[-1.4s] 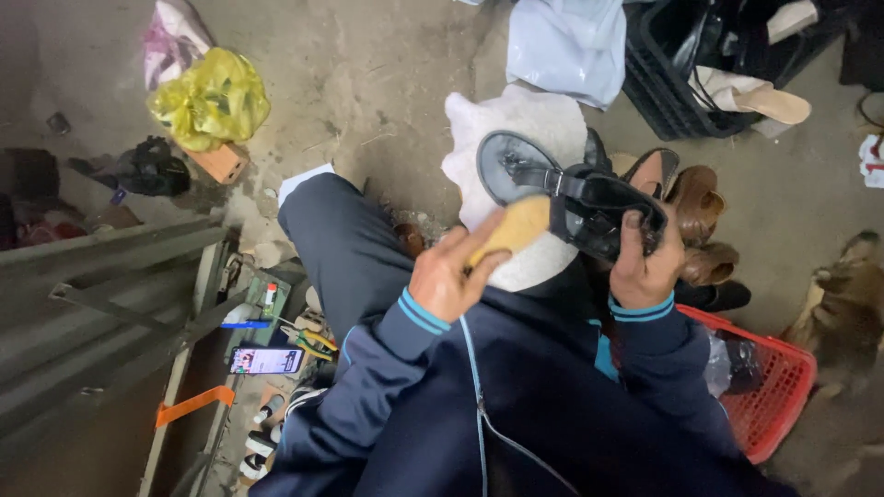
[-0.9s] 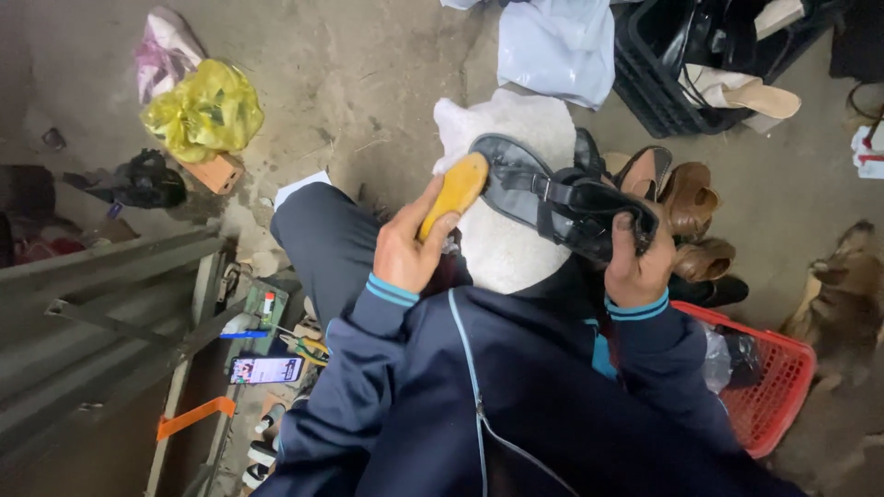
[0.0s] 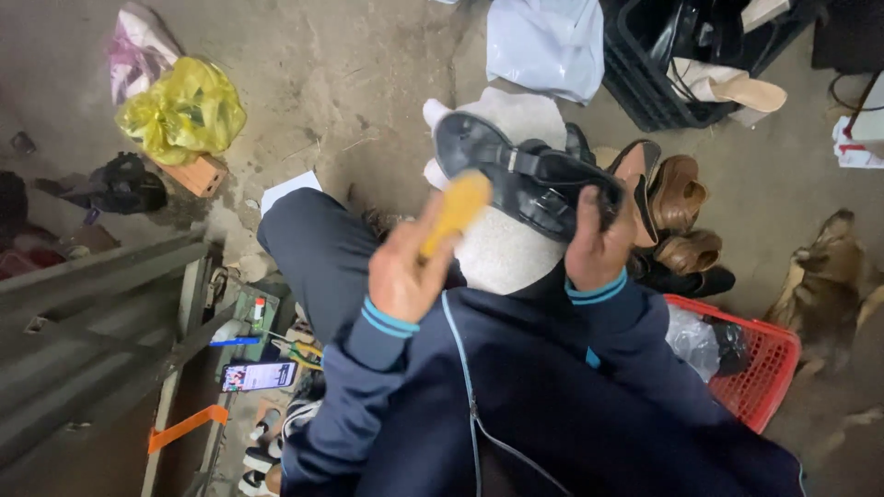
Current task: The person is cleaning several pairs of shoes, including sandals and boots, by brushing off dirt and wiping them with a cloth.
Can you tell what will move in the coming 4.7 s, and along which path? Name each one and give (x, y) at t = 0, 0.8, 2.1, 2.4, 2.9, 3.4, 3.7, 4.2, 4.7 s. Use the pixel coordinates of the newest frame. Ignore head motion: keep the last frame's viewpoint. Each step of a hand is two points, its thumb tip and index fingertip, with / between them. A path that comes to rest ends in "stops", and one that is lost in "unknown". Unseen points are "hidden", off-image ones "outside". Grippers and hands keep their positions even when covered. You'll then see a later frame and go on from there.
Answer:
yellow wooden shoe brush: (454, 211) (453, 193) (386, 234) (438, 236) (493, 245) (495, 237) (496, 224) (499, 228) (456, 255)
black strappy sandal: (528, 175) (507, 183) (515, 196) (514, 203) (508, 206) (512, 203) (511, 198) (508, 201) (529, 236)
left hand: (455, 236)/(436, 196) (472, 205)/(451, 165) (395, 262)/(376, 221) (438, 267)/(423, 215) (499, 270)/(494, 216) (508, 253)/(490, 205) (512, 242)/(482, 200) (510, 249)/(480, 212) (482, 275)/(474, 239)
right hand: (600, 188)/(579, 182) (553, 196)/(537, 170) (567, 231)/(557, 179) (568, 223)/(559, 200) (544, 253)/(547, 215) (551, 247)/(554, 199) (546, 229)/(542, 194) (554, 229)/(546, 187) (564, 265)/(598, 181)

